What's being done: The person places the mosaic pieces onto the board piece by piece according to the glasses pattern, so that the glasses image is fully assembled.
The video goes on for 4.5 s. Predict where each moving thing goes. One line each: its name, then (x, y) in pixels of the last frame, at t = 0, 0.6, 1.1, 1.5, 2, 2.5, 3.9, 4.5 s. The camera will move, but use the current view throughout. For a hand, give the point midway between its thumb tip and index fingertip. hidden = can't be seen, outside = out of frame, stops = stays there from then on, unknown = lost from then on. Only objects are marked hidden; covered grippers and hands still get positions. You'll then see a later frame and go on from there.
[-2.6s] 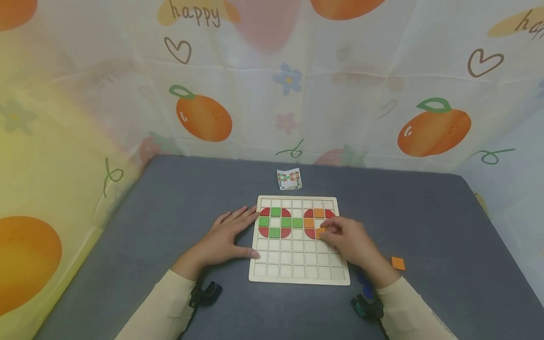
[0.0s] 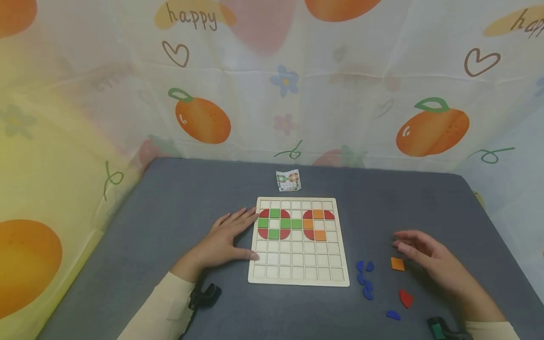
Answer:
orange square tile: (397, 263) (397, 261) (390, 253) (377, 247) (362, 235) (346, 224) (330, 224) (330, 224)
right hand: (390, 239) (384, 258) (384, 250) (372, 245) (358, 234) (342, 223) (331, 215) (341, 212)

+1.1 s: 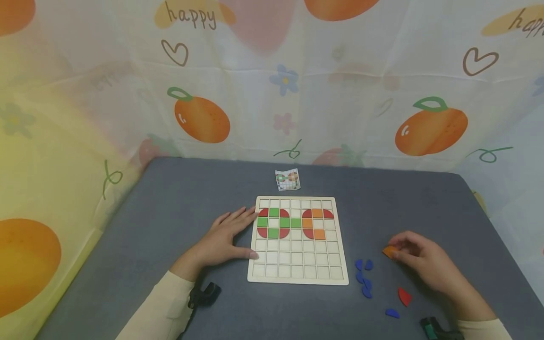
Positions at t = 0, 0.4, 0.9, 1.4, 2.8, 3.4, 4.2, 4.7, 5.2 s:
orange square tile: (389, 251) (375, 246) (361, 234) (345, 223) (330, 223) stops
right hand: (383, 249) (371, 244) (357, 233) (341, 222) (330, 214) (340, 211) (391, 230) (395, 268) (394, 291)

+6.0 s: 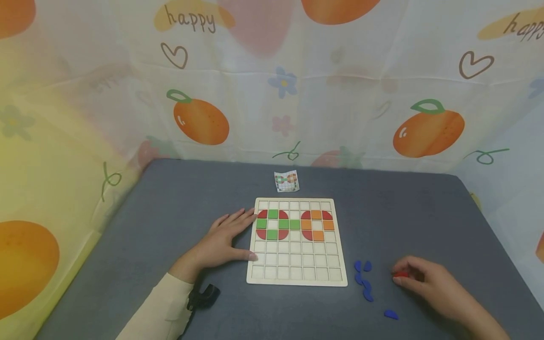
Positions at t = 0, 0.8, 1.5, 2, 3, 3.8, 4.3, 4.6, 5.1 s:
red quarter-circle tile: (400, 275) (375, 253) (340, 236) (330, 235) stops
blue semicircle tile: (358, 266) (358, 266) (358, 266) (358, 266) (358, 266) (359, 262) (357, 259) (358, 255) (327, 251)
right hand: (386, 276) (365, 250) (334, 234) (326, 230) (344, 233) (353, 262) (351, 259) (352, 256) (322, 254)

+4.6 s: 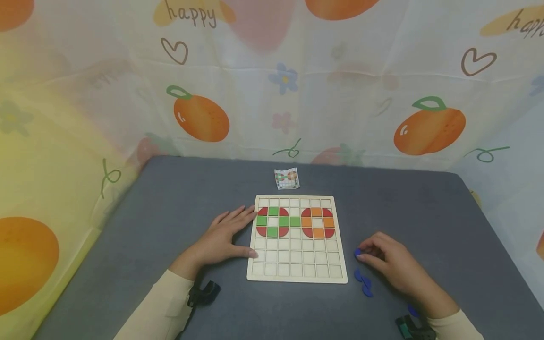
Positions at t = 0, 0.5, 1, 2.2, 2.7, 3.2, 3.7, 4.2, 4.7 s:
blue semicircle tile: (358, 252) (327, 248) (276, 253) (263, 244) stops
right hand: (352, 254) (322, 251) (273, 253) (257, 246) (260, 240) (282, 233) (326, 226) (353, 238) (350, 268)

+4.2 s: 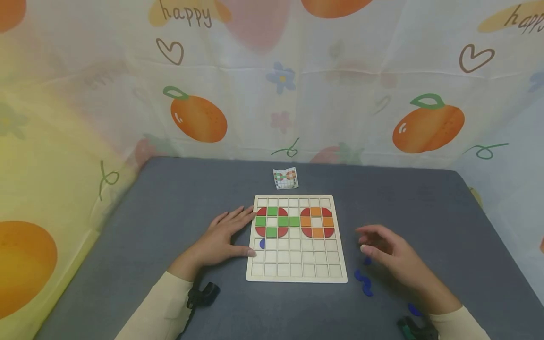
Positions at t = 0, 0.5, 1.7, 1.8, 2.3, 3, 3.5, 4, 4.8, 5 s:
blue semicircle tile: (359, 276) (357, 271) (354, 259) (355, 257) (348, 252) (288, 257) (262, 255) stops
right hand: (352, 238) (349, 268) (349, 259) (349, 258) (342, 255) (284, 258) (257, 254) stops

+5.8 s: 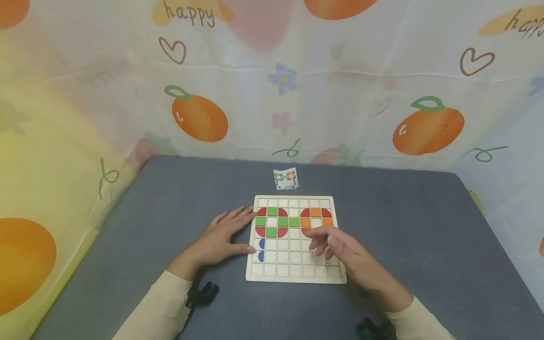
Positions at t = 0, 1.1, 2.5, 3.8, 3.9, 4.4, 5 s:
blue semicircle tile: hidden (367, 262) (321, 261) (267, 265) stops
right hand: (311, 237) (359, 260) (317, 264) (264, 268) (264, 268) (264, 267) (263, 260)

